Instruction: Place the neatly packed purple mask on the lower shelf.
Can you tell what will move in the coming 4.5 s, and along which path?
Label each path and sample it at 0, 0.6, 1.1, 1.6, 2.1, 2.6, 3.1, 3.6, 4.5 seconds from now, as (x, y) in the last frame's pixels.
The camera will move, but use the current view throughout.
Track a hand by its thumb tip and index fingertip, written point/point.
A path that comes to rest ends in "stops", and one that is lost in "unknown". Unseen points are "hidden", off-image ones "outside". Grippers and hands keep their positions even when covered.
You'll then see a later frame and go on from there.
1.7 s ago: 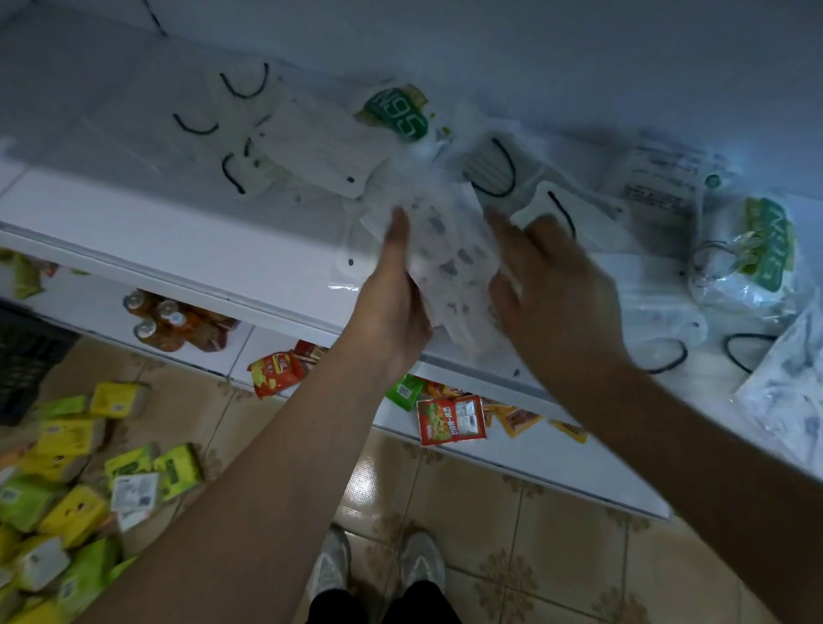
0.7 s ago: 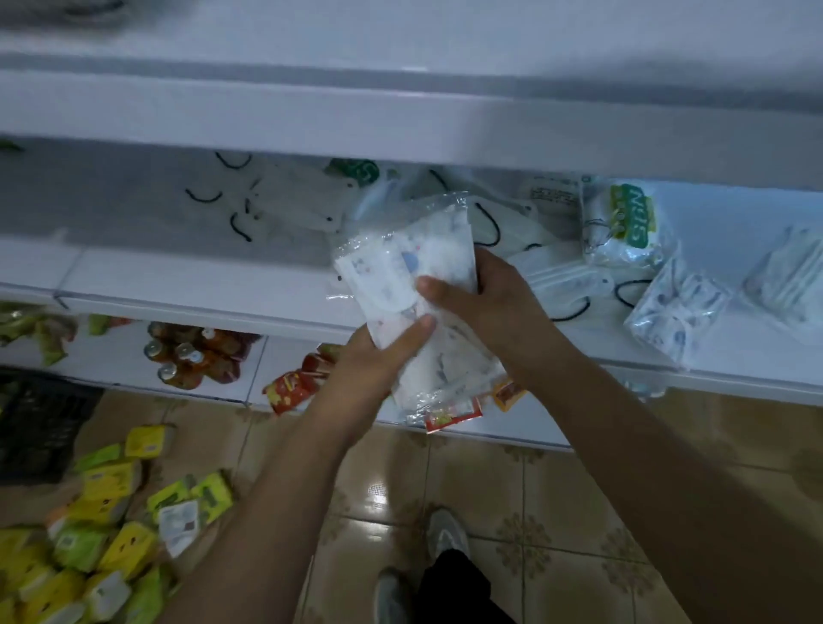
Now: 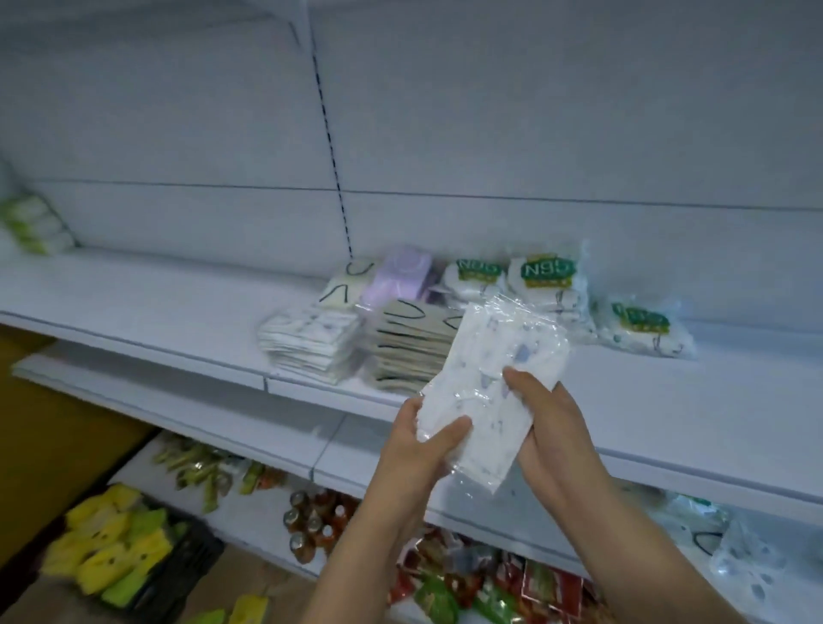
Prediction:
bunch of patterned white masks: (492, 390) (292, 281) (283, 304) (274, 299) hidden hidden hidden hidden hidden
single patterned mask packet: (748, 566) (748, 566) (748, 566) (748, 566) (748, 566) (748, 566) (768, 562) (762, 532) (762, 532)
bunch of white masks with black loops: (643, 521) (643, 521) (643, 521) (643, 521) (643, 521) (643, 521) (677, 525) (659, 523) (593, 519)
left hand: (468, 423)/(452, 396) (271, 282)/(271, 282) (295, 301)/(294, 304) (355, 258)/(359, 238) (731, 575)/(767, 555) (735, 563)/(723, 553) (665, 521)/(647, 495) (651, 508)/(642, 500) (581, 511)/(588, 508)
right hand: (503, 372)/(501, 352) (337, 279)/(355, 265) (308, 300)/(323, 286) (404, 205)/(427, 189) outside outside (784, 589)/(790, 596) (735, 539)/(732, 541) (716, 534)/(714, 527)

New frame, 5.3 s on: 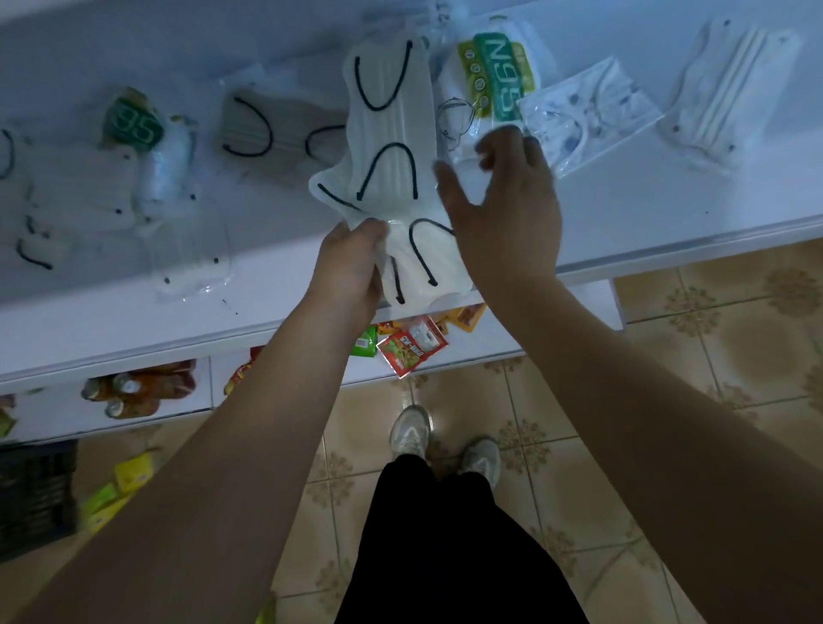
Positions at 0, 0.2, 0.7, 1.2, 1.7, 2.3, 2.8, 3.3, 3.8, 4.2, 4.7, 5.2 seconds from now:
bunch of white masks with black loops: (401, 238) (403, 225) (445, 163) (625, 171) (494, 192) (291, 334) (260, 310) (219, 340) (101, 418) (73, 400) (59, 375) outside
white mask packet with black loops: (730, 93) (730, 93) (730, 93) outside (485, 197) hidden hidden hidden hidden hidden hidden hidden
bunch of beige masks with black loops: (283, 131) (283, 131) (283, 131) (283, 131) (283, 131) (283, 131) (283, 131) (358, 185) (367, 172) stops
left hand: (386, 231)/(390, 213) (386, 237)/(396, 216) (436, 168)/(434, 162) (592, 174)/(593, 164) (461, 187)/(449, 182) (288, 325)/(286, 325) (286, 277)/(302, 281) (237, 308)/(243, 301) (115, 394)/(108, 385) (118, 374)/(98, 375) (46, 336)/(125, 334) (34, 365)/(50, 364)
right hand: (441, 159)/(475, 155) (418, 181)/(449, 155) (558, 143)/(565, 141) outside (584, 224)/(561, 249) (399, 215)/(404, 244) (361, 313)/(355, 312) (381, 226)/(385, 224) (182, 276)/(198, 266) (245, 234)/(227, 244) (195, 335)/(222, 351) (128, 187)/(130, 175)

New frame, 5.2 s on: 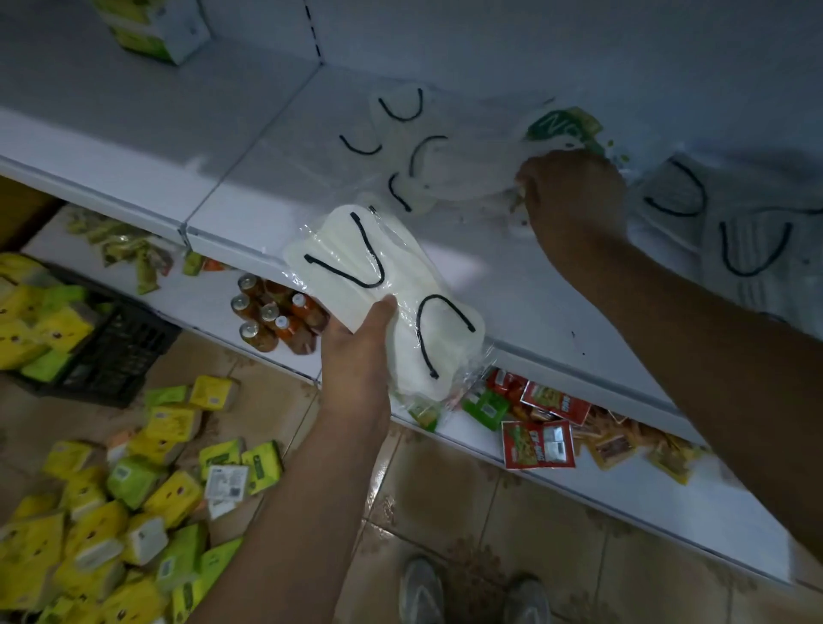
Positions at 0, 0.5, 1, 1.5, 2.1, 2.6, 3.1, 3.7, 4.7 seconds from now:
bunch of white masks with black loops: (390, 299) (337, 260) (298, 272) (366, 196) (426, 272) hidden hidden hidden hidden
left hand: (398, 291)/(381, 292) (338, 259)/(328, 269) (299, 274)/(288, 275) (381, 247)/(367, 233) (452, 360)/(443, 299) unknown
right hand: (540, 184)/(535, 174) (402, 212)/(422, 206) (417, 113)/(427, 123) (404, 194)/(441, 162) (391, 286)/(400, 222) unknown

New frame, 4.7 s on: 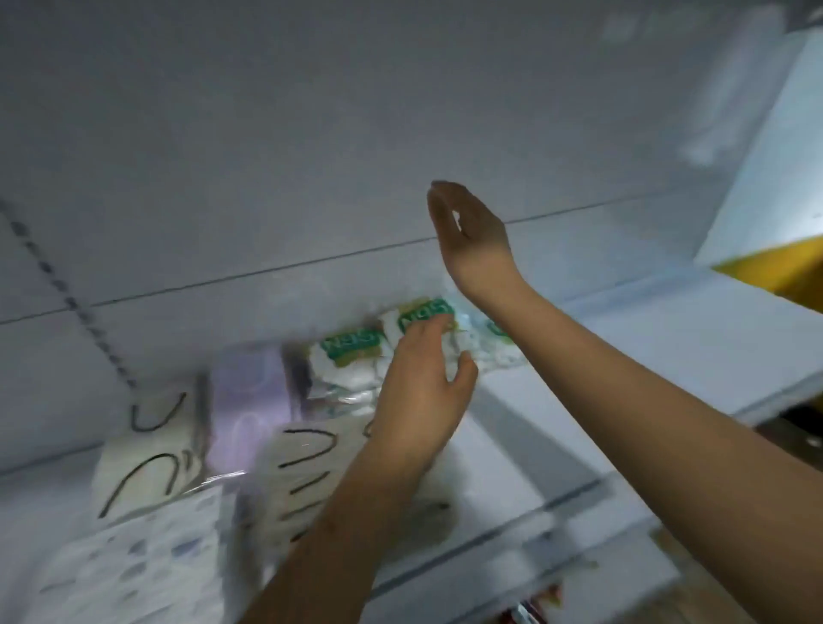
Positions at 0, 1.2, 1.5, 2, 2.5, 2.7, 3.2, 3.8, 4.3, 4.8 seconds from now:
bunch of beige masks with black loops: (524, 481) (524, 481) (543, 511) (574, 501) (581, 504) (598, 514) (575, 515) (596, 511) (615, 513) (800, 545)
bunch of white masks with black loops: hidden hidden hidden hidden hidden hidden (518, 470) (517, 469) (507, 496) (507, 496)
left hand: (465, 350)/(453, 309) (569, 529)/(551, 508) (495, 483)/(478, 449) (546, 489)/(537, 497) (518, 490)/(500, 460) (505, 482)/(495, 488) (549, 512)/(561, 500) (496, 440)/(495, 437) (593, 509)/(577, 490) (805, 592)/(794, 585)
right hand: (435, 194)/(434, 186) (576, 501)/(582, 487) (578, 515)/(579, 513) (602, 509)/(591, 511) (596, 517)/(594, 508) (605, 523)/(604, 516) (585, 517)/(583, 512) (612, 532)/(607, 525) (626, 526)/(621, 518) (788, 510)/(761, 505)

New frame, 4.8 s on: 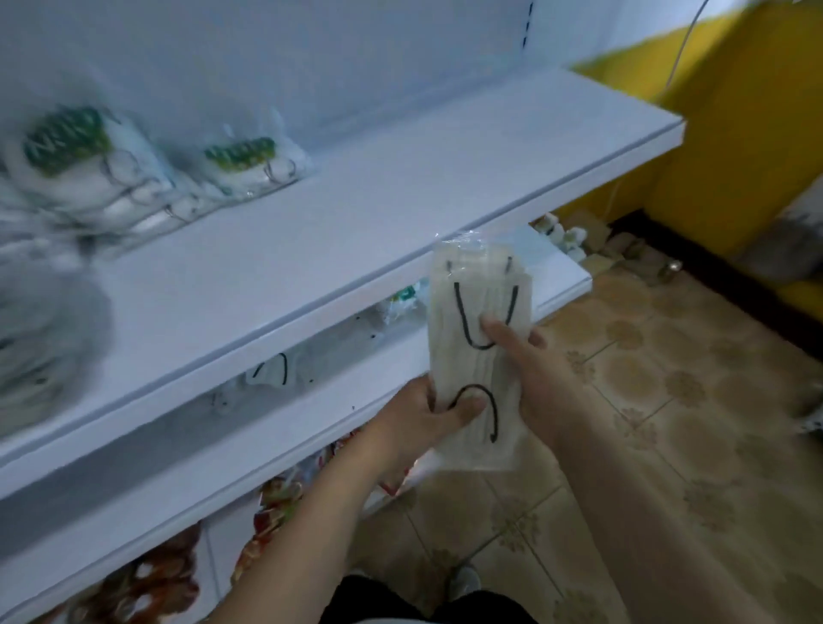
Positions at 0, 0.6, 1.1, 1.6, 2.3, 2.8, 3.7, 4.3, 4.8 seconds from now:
bunch of beige masks with black loops: (478, 354) outside outside outside outside stops
bunch of white masks with black loops: (273, 369) hidden hidden hidden hidden hidden (364, 349) (374, 332) (402, 345)
left hand: (482, 398)/(482, 393) outside outside outside outside (390, 406)/(394, 386) (328, 347)/(336, 345) (358, 359)/(360, 362) (307, 322)/(304, 332)
right hand: (476, 320)/(471, 321) outside outside outside/(14, 235) (58, 95)/(126, 87) (503, 289)/(497, 280) (364, 352)/(365, 352) (353, 348)/(356, 357) (402, 349)/(402, 346)

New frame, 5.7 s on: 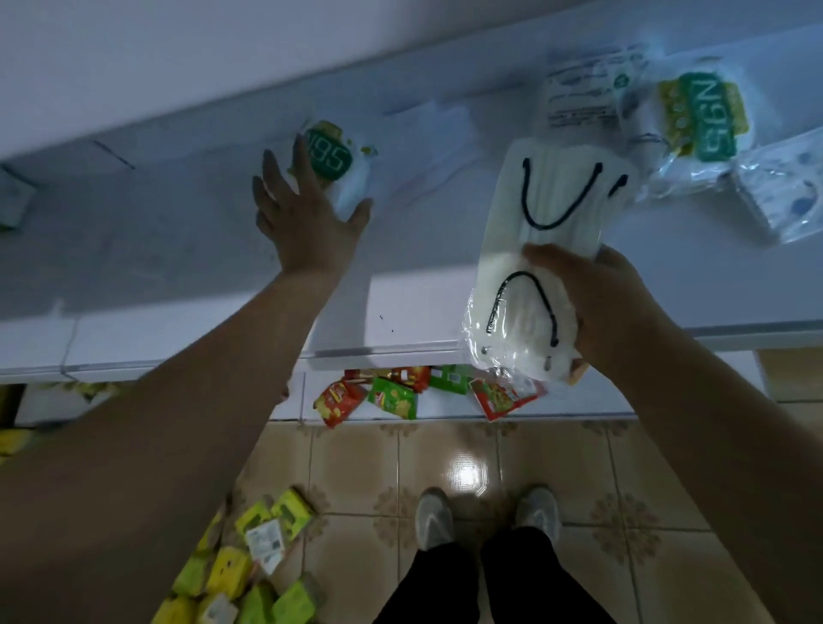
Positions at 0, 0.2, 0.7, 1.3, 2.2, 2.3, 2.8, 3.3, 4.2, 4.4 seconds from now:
bunch of white masks with black loops: (547, 257) (524, 269) (519, 242) (491, 235) (343, 392) (303, 398) outside outside outside outside
green-labelled N95 mask pack: (332, 161) (351, 160) (339, 187) (339, 187) (339, 187) (339, 187) hidden hidden hidden hidden
small patterned mask packet: hidden hidden (300, 176) (200, 242) (200, 242) (200, 242) hidden hidden hidden hidden
left hand: (364, 204)/(298, 154) (360, 204)/(343, 169) (313, 220)/(298, 207) (344, 233)/(335, 206) (97, 291)/(173, 303) outside/(86, 336) unknown
right hand: (525, 247)/(529, 244) (497, 260)/(500, 255) (462, 263)/(466, 249) (405, 258)/(412, 245) (110, 428)/(134, 403) outside unknown

